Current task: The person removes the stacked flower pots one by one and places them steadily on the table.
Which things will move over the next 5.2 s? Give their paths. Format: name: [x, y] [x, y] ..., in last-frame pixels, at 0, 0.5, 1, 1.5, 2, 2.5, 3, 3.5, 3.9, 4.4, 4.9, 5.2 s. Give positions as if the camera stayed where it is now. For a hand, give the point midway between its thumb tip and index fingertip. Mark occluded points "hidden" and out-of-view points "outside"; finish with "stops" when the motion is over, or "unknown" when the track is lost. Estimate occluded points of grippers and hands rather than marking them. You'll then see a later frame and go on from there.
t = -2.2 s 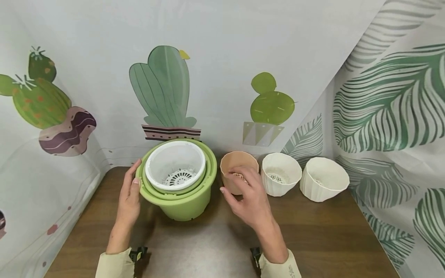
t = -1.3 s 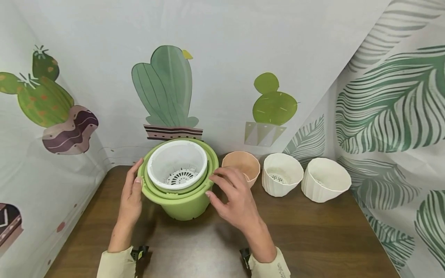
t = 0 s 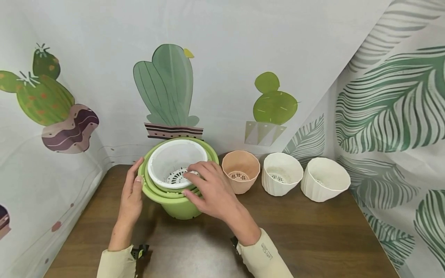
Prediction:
white round plastic flower pot: [177, 166] [177, 166] [178, 166] [177, 165] [178, 166] [178, 165] [178, 165] [178, 164] [177, 164] [177, 160] stops

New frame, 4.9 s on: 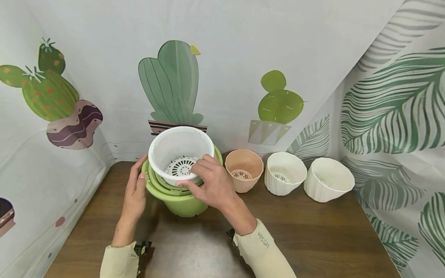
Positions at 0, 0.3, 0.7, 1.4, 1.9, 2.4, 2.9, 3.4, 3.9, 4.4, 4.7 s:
white round plastic flower pot: [181, 156] [181, 155] [183, 152] [185, 150] [189, 147] [196, 151] [204, 161] [215, 176] [227, 185] [238, 192] [243, 197]
right hand: [188, 183] [187, 181] [188, 180] [189, 180] [194, 183] [201, 190] [210, 202] [222, 219] [236, 228] [250, 235] [257, 239]

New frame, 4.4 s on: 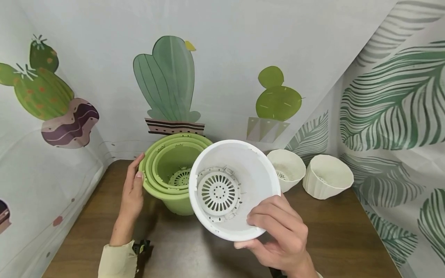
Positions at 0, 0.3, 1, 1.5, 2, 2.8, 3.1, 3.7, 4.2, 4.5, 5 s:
white round plastic flower pot: [234, 191] [239, 196] [250, 204] [250, 207] [247, 213] [246, 217] stops
right hand: [246, 234] [253, 239] [266, 245] [267, 245] [265, 247] [260, 248] [259, 246] [257, 243] [255, 243] [252, 242] [251, 235]

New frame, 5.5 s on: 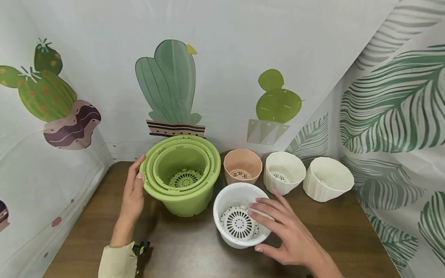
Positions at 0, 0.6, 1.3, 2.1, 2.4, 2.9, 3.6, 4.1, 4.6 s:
right hand: [253, 231] [250, 222] [242, 211] [225, 202] [218, 197] [204, 195] [195, 192] [191, 191] [191, 192]

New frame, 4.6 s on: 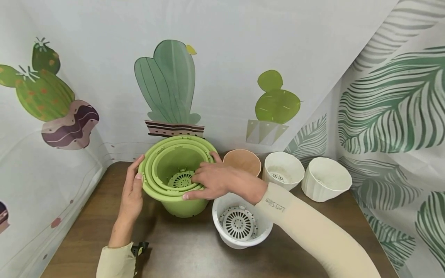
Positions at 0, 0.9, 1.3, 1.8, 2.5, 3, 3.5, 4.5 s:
right hand: [190, 193] [192, 192] [193, 192] [196, 195] [197, 195] [198, 194] [197, 190] [196, 183]

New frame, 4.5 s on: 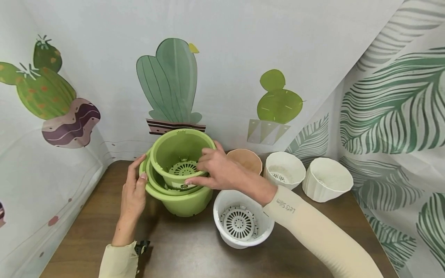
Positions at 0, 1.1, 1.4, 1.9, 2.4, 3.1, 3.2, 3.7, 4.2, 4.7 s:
small green plastic flower pot: [183, 159] [185, 151] [188, 146] [198, 143] [208, 146] [227, 152] [231, 152] [247, 159] [263, 165] [279, 174]
right hand: [197, 182] [203, 171] [206, 167] [218, 166] [232, 172] [247, 183] [250, 185] [264, 196] [280, 209] [296, 219]

